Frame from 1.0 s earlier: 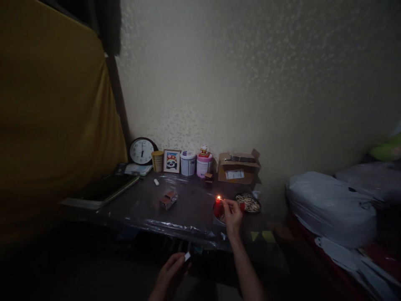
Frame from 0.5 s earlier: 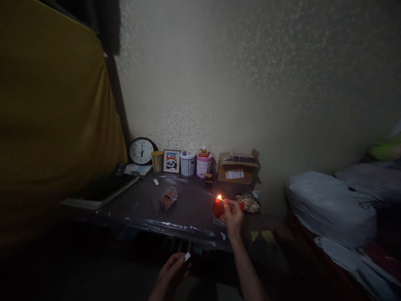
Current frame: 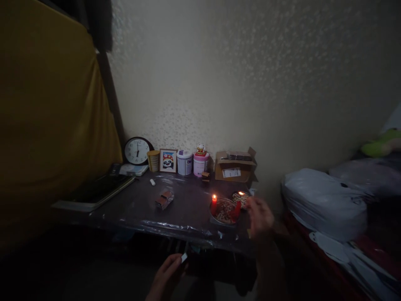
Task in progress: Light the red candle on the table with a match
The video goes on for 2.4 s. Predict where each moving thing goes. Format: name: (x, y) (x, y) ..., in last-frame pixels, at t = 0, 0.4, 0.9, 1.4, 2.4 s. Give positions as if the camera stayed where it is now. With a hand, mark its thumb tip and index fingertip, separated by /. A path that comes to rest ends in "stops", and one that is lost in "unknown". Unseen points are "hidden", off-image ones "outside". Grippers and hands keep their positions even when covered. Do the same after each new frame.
wooden matchstick: (244, 195) (268, 208) (254, 200) hidden hidden
right hand: (252, 200)/(250, 200) (271, 210)/(273, 211) (255, 201)/(256, 202) (246, 216)/(243, 217) (192, 268)/(190, 262)

